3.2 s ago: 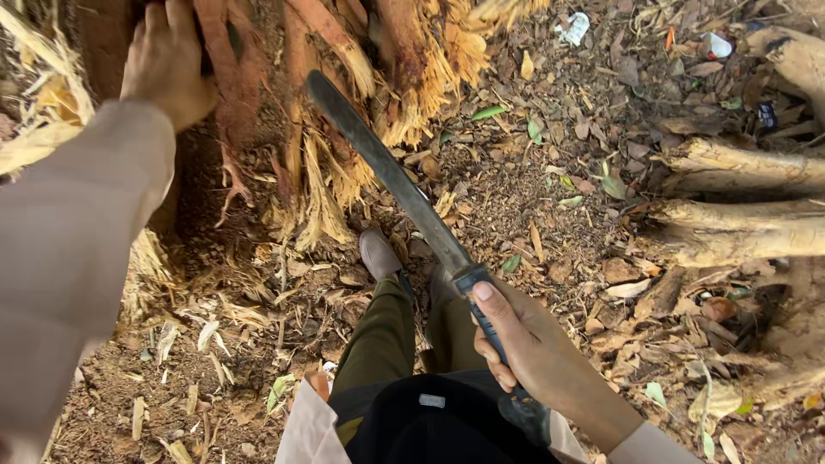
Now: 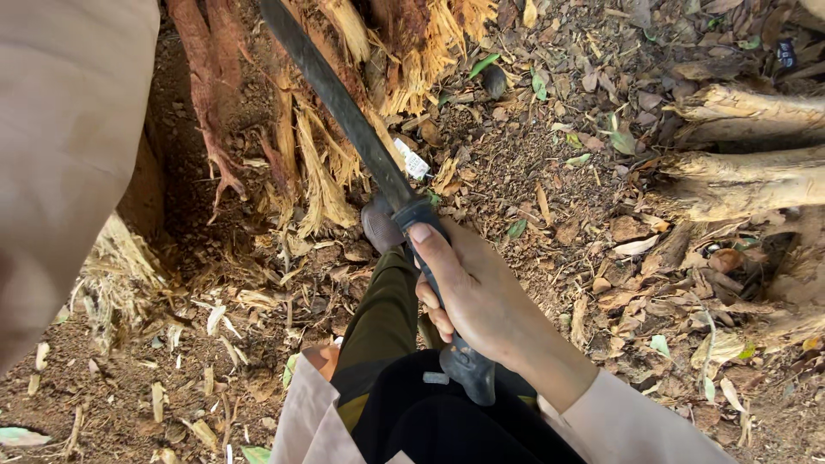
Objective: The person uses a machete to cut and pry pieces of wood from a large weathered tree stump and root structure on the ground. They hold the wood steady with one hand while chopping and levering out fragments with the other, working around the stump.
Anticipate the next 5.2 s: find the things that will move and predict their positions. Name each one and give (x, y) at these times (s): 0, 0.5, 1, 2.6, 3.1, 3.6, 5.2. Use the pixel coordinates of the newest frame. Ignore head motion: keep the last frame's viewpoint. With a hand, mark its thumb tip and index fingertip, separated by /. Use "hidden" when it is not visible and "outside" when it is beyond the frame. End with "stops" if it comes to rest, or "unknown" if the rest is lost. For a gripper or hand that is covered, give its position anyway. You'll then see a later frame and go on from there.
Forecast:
black-handled machete: (384, 174) (395, 188) (430, 199) (270, 112) (528, 164) (276, 80) (269, 348)
right hand: (416, 228)/(414, 263) (430, 234)/(421, 267) (474, 229)/(473, 273) (260, 89)/(287, 142) (589, 193)/(596, 227) (333, 135)/(336, 94) (286, 355)/(289, 358)

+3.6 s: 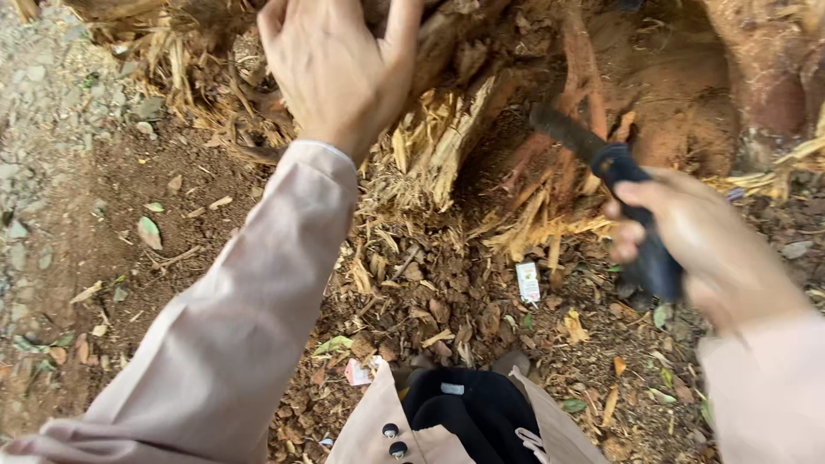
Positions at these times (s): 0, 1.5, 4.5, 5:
black-handled machete: (606, 160) (491, 255) (545, 225) (512, 244)
right hand: (620, 189)/(614, 183) (498, 263)/(489, 270) (544, 255)/(552, 224) (502, 283)/(528, 256)

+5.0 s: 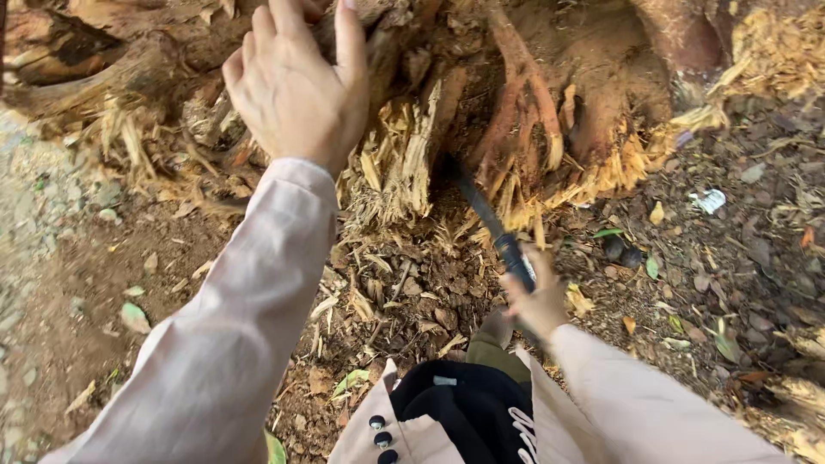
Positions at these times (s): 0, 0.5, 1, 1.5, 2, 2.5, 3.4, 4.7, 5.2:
black-handled machete: (498, 232) (512, 144) (537, 108) (529, 140) (509, 169) (537, 175) (516, 188) (497, 189) (464, 219)
left hand: (343, 9)/(301, 7) (349, 17)/(312, 31) (343, 18)/(313, 39) (334, 17)/(310, 39) (368, 17)/(314, 19) (374, 17)/(326, 24) (369, 12)/(332, 17) (353, 9)/(324, 20) (361, 14)/(329, 8)
right hand: (499, 271)/(516, 239) (539, 151)/(535, 145) (562, 116)/(553, 111) (536, 161)/(536, 140) (528, 186)/(531, 172) (553, 173)/(536, 165) (493, 245)/(476, 257) (480, 232)/(465, 259) (487, 223)/(466, 250)

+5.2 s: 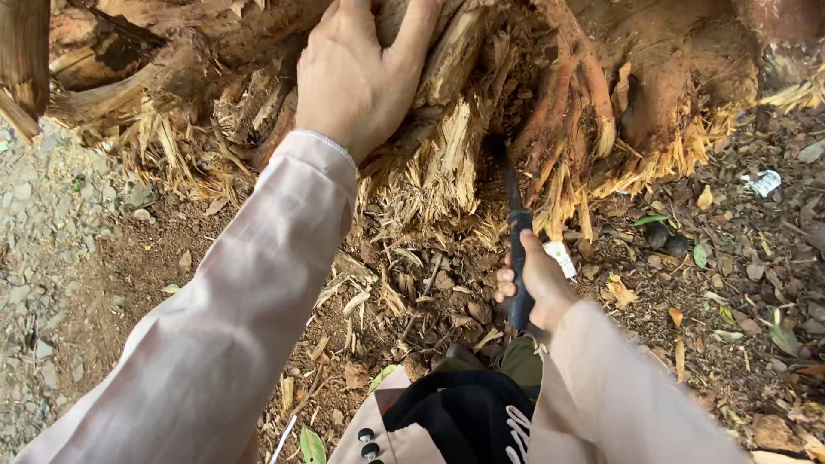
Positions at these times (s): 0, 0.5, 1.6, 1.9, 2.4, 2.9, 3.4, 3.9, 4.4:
black-handled machete: (517, 217) (535, 206) (545, 163) (558, 135) (581, 115) (587, 149) (587, 94) (572, 221) (587, 93)
left hand: outside (427, 1)/outside (428, 4)/(377, 18) (428, 16)/(374, 43) (426, 7)/(375, 26) (425, 8)/(368, 24) (423, 1)/(396, 36) unknown
right hand: (543, 220)/(520, 250) (543, 220)/(527, 244) (551, 181)/(566, 166) (569, 150)/(575, 140) (596, 130)/(594, 122) (588, 161)/(589, 145) (594, 126)/(615, 110) (621, 274)/(617, 231) (581, 131)/(575, 99)

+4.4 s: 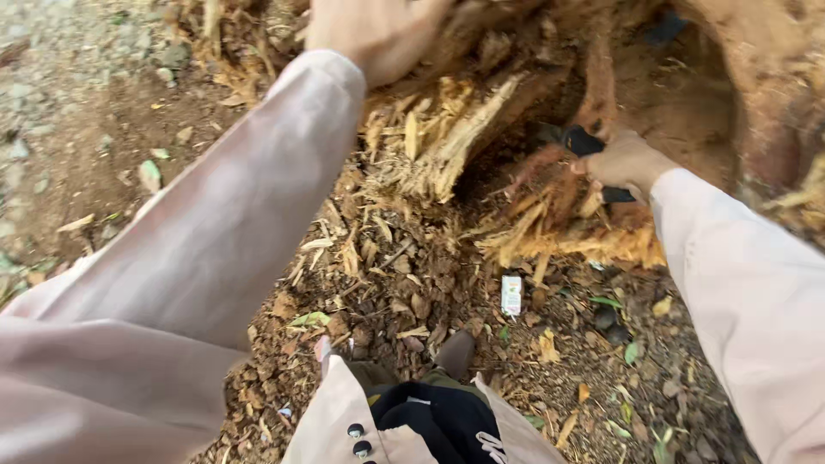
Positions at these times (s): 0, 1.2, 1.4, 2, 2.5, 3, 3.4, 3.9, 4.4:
black-handled machete: (583, 143) (538, 182) (561, 195) (521, 214) (575, 149) (578, 190) (530, 178) (583, 147) (584, 178)
left hand: outside/(422, 9) outside outside outside outside outside outside outside outside
right hand: (561, 173)/(573, 146) (540, 207)/(546, 184) (577, 225)/(571, 211) (539, 269)/(539, 220) (558, 182)/(570, 151) (627, 243)/(604, 200) (541, 214)/(540, 186) (593, 178)/(600, 158) (608, 201)/(609, 183)

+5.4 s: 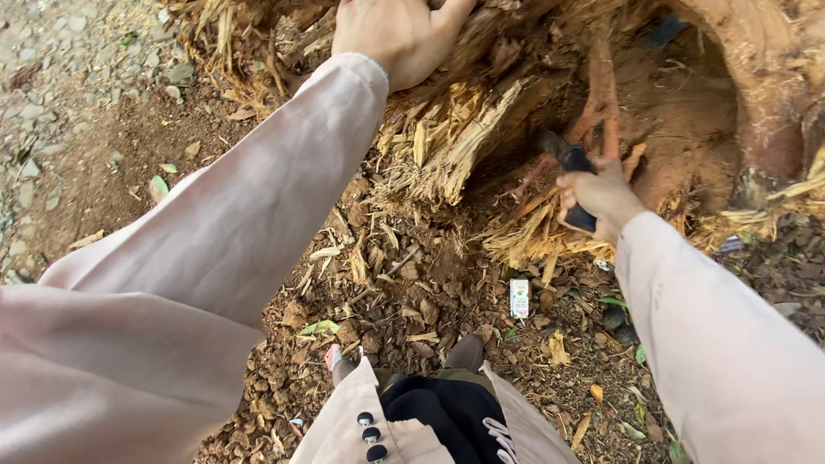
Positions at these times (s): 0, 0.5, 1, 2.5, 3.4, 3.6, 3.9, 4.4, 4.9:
black-handled machete: (571, 157) (596, 189) (507, 242) (563, 153) (573, 144) (561, 156) (582, 143) (563, 150) (560, 202)
left hand: outside/(432, 12) outside/(430, 12) outside/(433, 11) outside (495, 31)/(433, 7) (498, 30)/(432, 7) (495, 34)/(436, 13) (498, 32)/(435, 4) (488, 29)/(426, 9)
right hand: (565, 181)/(588, 157) (619, 228)/(626, 207) (526, 304)/(530, 250) (574, 157)/(565, 167) (579, 151)/(579, 153) (560, 166)/(570, 169) (587, 147)/(590, 152) (572, 156)/(577, 157) (577, 224)/(572, 217)

